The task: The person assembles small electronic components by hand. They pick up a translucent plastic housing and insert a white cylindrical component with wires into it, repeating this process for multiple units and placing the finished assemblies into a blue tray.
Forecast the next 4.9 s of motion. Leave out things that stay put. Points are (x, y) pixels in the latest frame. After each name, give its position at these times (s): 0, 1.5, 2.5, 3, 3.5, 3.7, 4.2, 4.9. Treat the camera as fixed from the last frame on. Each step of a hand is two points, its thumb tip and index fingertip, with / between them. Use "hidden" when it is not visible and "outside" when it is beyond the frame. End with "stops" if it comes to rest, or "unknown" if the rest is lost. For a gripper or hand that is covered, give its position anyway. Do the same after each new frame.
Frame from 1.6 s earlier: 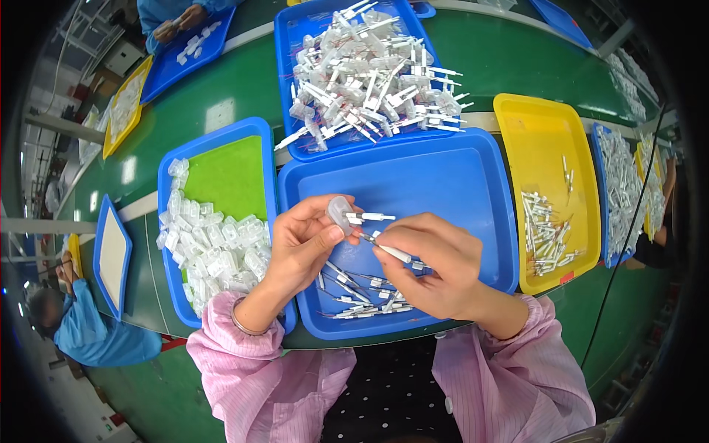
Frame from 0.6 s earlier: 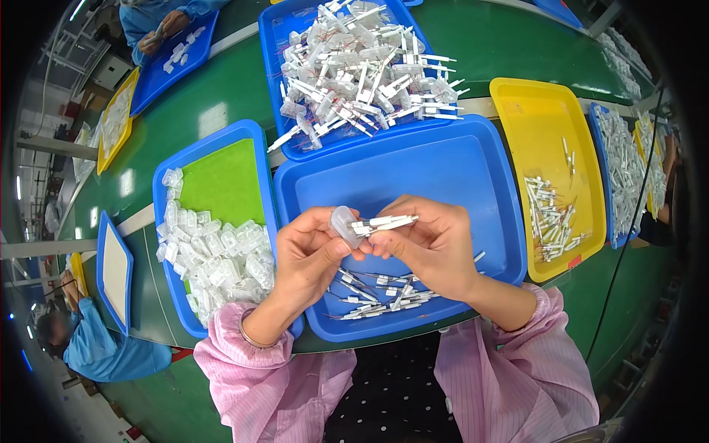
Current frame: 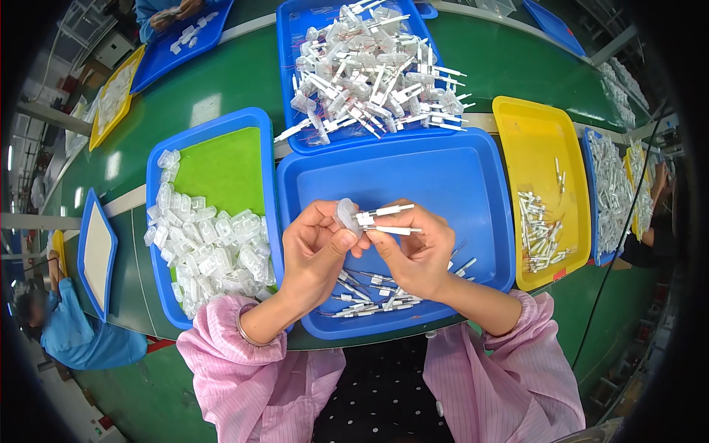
blue tray of finished assemblies: (360, 71) (360, 68) (398, 51) (375, 190) (357, 225) (345, 191) (352, 67) (362, 68)
left hand: (350, 234)/(351, 211) (280, 103)/(277, 116) (239, 60)/(261, 70) (185, 61)/(222, 62) (181, 192)/(213, 153) (165, 215)/(192, 162) (241, 148)/(244, 115) (373, 132)/(348, 106)
right hand: (374, 231)/(374, 224) (453, 116)/(454, 120) (502, 99)/(497, 93) (547, 182)/(523, 161) (507, 136)/(485, 135) (493, 101)/(468, 101) (423, 175)/(382, 126) (433, 94)/(419, 83)

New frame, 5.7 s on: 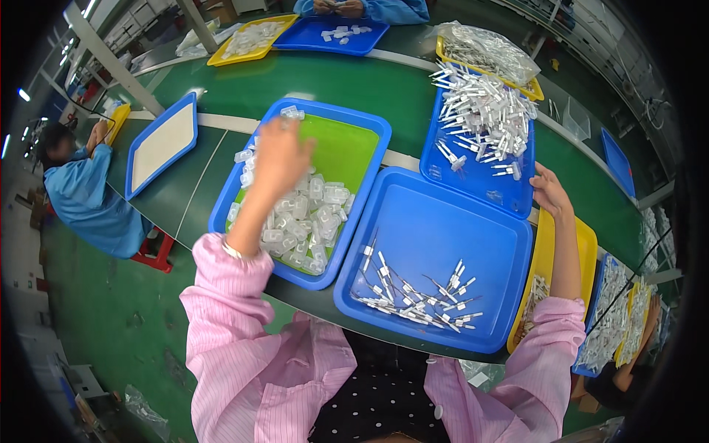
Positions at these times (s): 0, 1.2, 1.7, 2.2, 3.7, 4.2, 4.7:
translucent plastic housing: hidden hidden (369, 142) (428, 207) (438, 222) (435, 239) (431, 235)
white wired cylindrical component: hidden hidden hidden hidden (476, 247) (460, 248) (453, 247)
left hand: (311, 141)/(298, 121) (316, 161)/(329, 152) (366, 146)/(359, 144) (422, 204)/(432, 193) (434, 223)/(447, 210) (431, 246)/(442, 228) (425, 247)/(436, 225)
right hand: (531, 181)/(522, 161) (443, 290)/(437, 272) (444, 280)/(448, 274) (489, 279)/(486, 268) (471, 250)/(480, 244) (450, 248)/(455, 244) (448, 245)/(453, 241)

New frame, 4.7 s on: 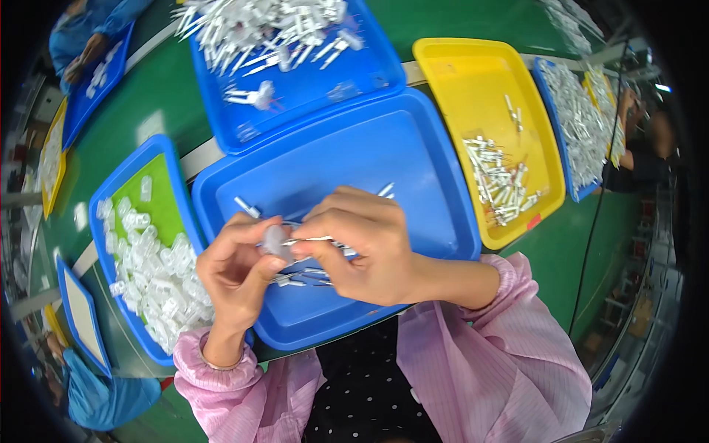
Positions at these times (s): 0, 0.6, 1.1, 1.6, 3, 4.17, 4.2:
translucent plastic housing: (277, 243) (266, 219) (256, 208) (265, 216) (290, 222) (331, 81) (331, 81)
white wired cylindrical component: (310, 239) (301, 205) (276, 192) (299, 202) (331, 212) (350, 73) (350, 73)
white wired cylindrical component: hidden hidden (345, 202) (342, 218) (321, 232) (357, 81) (357, 81)
left hand: (283, 261)/(272, 225) (258, 228)/(262, 198) (240, 236)/(241, 189) (247, 245)/(249, 195) (276, 248)/(269, 213) (201, 222)/(199, 172) (202, 225)/(201, 173)
right hand: (304, 240)/(303, 235) (514, 108)/(517, 105) (341, 220)/(324, 202) (336, 225)/(320, 215) (300, 240)/(297, 232) (318, 229)/(304, 218) (318, 231)/(303, 220)

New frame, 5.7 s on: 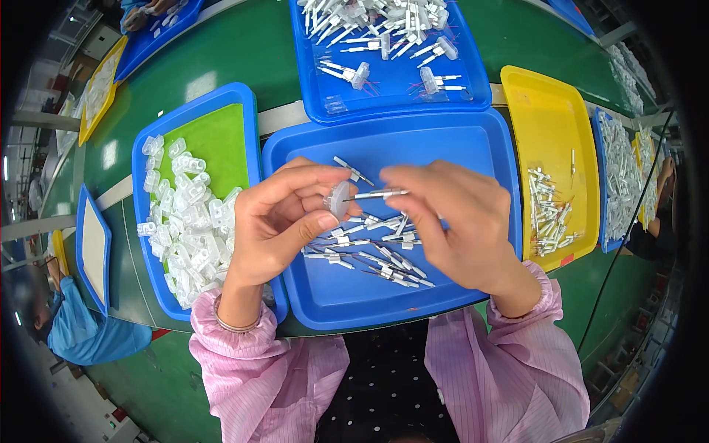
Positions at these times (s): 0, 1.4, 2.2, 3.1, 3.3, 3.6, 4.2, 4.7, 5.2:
translucent plastic housing: (339, 200) (334, 178) (333, 184) (348, 189) (349, 195) (348, 195) (412, 74) stops
white wired cylindrical component: (379, 194) (375, 172) (376, 177) (387, 174) (391, 184) (395, 190) (424, 53) (419, 60) (419, 60)
white wired cylindrical component: hidden hidden (396, 209) (407, 195) (404, 199) (399, 206) (429, 56) (426, 62) (426, 62)
translucent plastic housing: hidden hidden hidden hidden hidden hidden hidden (233, 140) (290, 158)
white wired cylindrical component: (351, 171) (351, 171) (351, 171) (351, 171) (351, 171) (351, 171) (351, 171) (343, 178) (381, 180)
left hand: (335, 217)/(346, 175) (323, 188)/(331, 160) (331, 201)/(344, 163) (347, 211)/(355, 181) (351, 216)/(356, 185) (355, 220)/(349, 188) (184, 174)/(191, 148) (225, 143)/(229, 124) (288, 157)/(295, 123)
right hand: (406, 201)/(401, 182) (554, 163)/(555, 156) (429, 221)/(428, 212) (389, 205)/(388, 196) (385, 209)/(386, 204) (381, 209)/(384, 202) (422, 60)/(437, 63) (358, 177)/(363, 166) (422, 149)/(408, 153)

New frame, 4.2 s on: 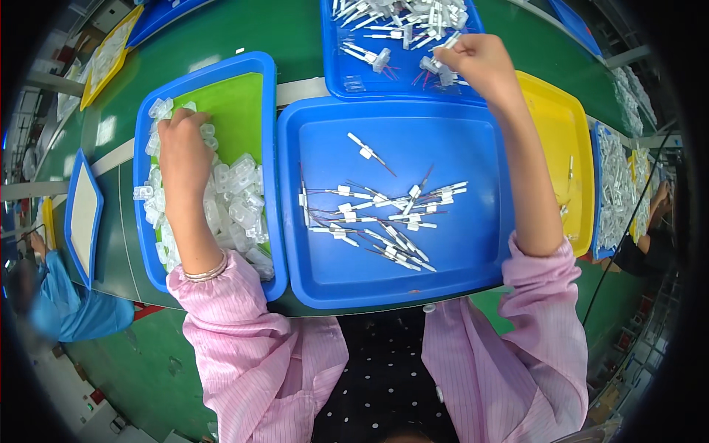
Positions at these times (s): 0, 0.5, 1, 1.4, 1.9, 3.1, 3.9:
translucent plastic housing: hidden (253, 104) (312, 123) (339, 141) (340, 143) stops
white wired cylindrical component: (367, 152) (359, 149) (436, 125) (414, 139) (408, 149) (405, 165) (403, 159)
left hand: (192, 140)/(202, 114) (245, 105)/(250, 88) (313, 119)/(319, 93) (323, 133)/(350, 111) (322, 136)/(350, 113) (314, 138)/(346, 113) (335, 155)/(345, 122)
right hand: (439, 54)/(452, 59) (368, 157)/(374, 148) (444, 123)/(430, 126) (422, 155)/(420, 143) (425, 170)/(421, 155) (423, 181)/(420, 167) (418, 186)/(412, 167)

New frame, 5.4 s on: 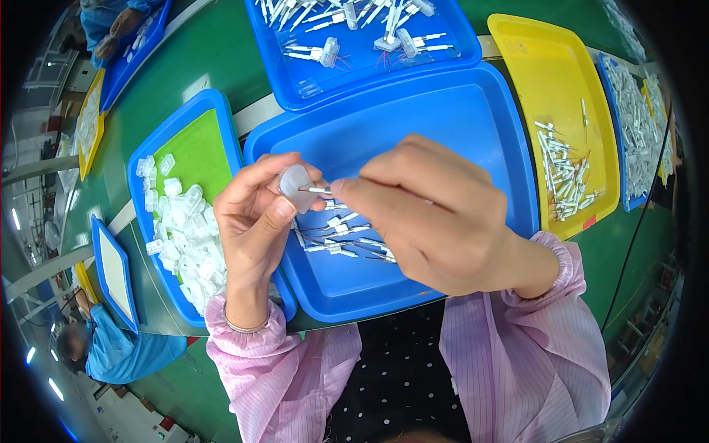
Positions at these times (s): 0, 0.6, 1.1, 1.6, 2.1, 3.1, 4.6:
translucent plastic housing: (297, 188) (277, 187) (289, 183) (301, 180) (294, 177) (300, 179) (252, 157)
white wired cylindrical component: (330, 192) (353, 202) (349, 195) (365, 170) (350, 187) (364, 182) (235, 66)
left hand: (288, 203)/(289, 154) (280, 192)/(298, 164) (308, 210)/(312, 199) (295, 193)/(302, 133) (277, 191)/(292, 132) (279, 181)/(303, 144) (245, 167)/(252, 126)
right hand: (376, 204)/(355, 188) (381, 198)/(367, 188) (379, 191)/(368, 182) (375, 178)/(367, 163) (380, 193)/(364, 181) (379, 183)/(375, 179) (241, 62)/(239, 47)

